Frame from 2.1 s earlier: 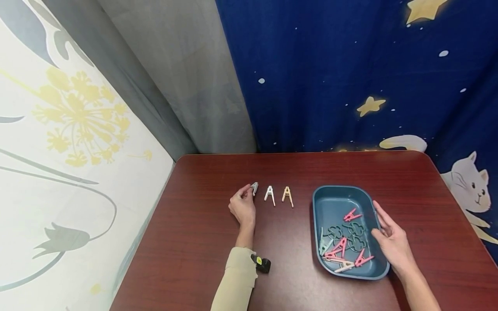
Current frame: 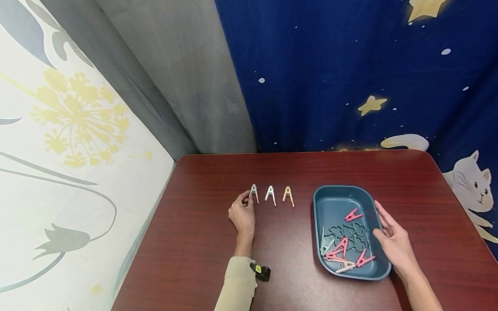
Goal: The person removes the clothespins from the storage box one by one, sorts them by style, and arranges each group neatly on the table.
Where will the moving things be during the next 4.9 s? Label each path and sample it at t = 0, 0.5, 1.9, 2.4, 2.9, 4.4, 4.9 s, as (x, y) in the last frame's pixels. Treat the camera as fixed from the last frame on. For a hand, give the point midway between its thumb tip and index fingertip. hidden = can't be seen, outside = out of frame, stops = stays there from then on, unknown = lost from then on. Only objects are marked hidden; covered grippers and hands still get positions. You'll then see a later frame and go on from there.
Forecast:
left hand: (245, 194) (236, 188) (357, 213) (365, 238) (361, 252) (348, 272) (348, 271)

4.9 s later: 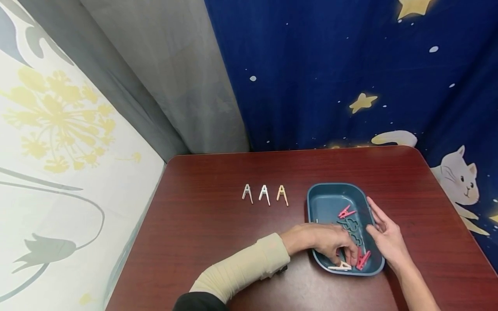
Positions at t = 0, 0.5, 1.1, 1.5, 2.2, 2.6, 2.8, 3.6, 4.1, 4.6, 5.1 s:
pale pink clothespin: (341, 267) (344, 269) (352, 264) (355, 249) (356, 222) (343, 201) (333, 194) (269, 165) (239, 172) (230, 184) (233, 190)
left hand: (343, 268) (343, 267) (353, 263) (357, 247) (353, 216) (339, 199) (327, 194) (261, 171) (231, 179) (223, 190) (226, 195)

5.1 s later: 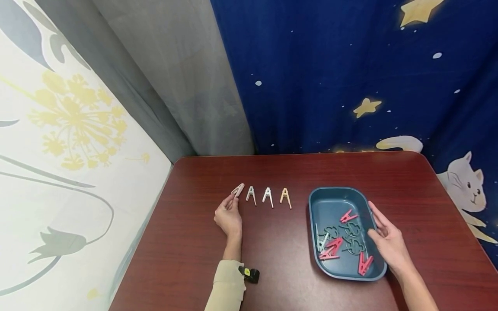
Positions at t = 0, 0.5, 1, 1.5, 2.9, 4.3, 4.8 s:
left hand: (231, 196) (233, 199) (234, 200) (229, 192) (207, 189) (339, 226) (330, 238)

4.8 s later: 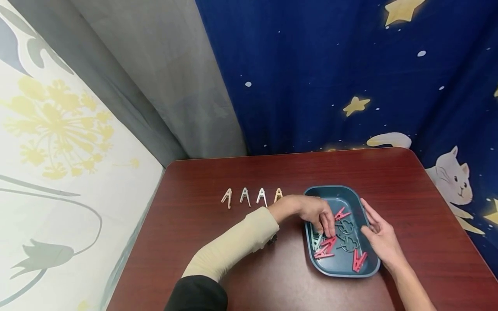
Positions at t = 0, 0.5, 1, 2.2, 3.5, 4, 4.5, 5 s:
mint green clothespin: (317, 242) (316, 242) (319, 240) (340, 214) (257, 161) (218, 170) (210, 187) (214, 195)
left hand: (324, 236) (319, 238) (324, 238) (336, 208) (245, 160) (206, 171) (199, 188) (202, 193)

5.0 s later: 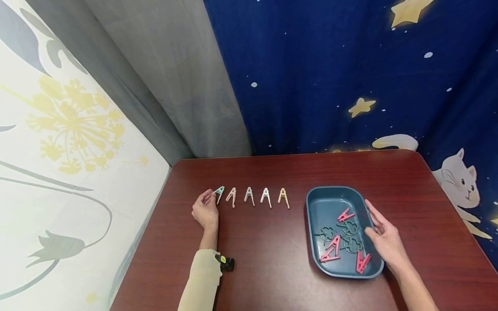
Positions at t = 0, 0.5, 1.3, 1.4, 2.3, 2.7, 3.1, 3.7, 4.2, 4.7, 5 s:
left hand: (207, 192) (207, 194) (204, 198) (202, 195) (302, 156) (336, 174) (344, 187) (349, 205) (344, 209) (345, 209) (349, 210)

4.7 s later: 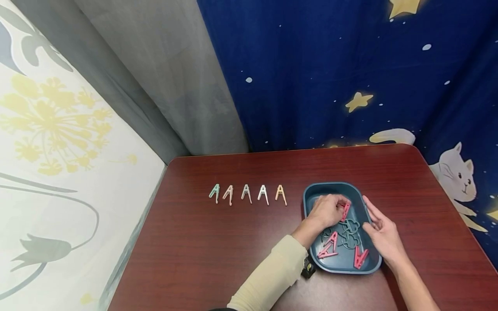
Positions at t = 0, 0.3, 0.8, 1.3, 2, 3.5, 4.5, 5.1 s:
coral red clothespin: (345, 212) (346, 211) (344, 212) (346, 207) (348, 203) (268, 191) (272, 213) (274, 213)
left hand: (343, 206) (347, 206) (345, 206) (345, 203) (344, 196) (263, 195) (270, 218) (276, 219)

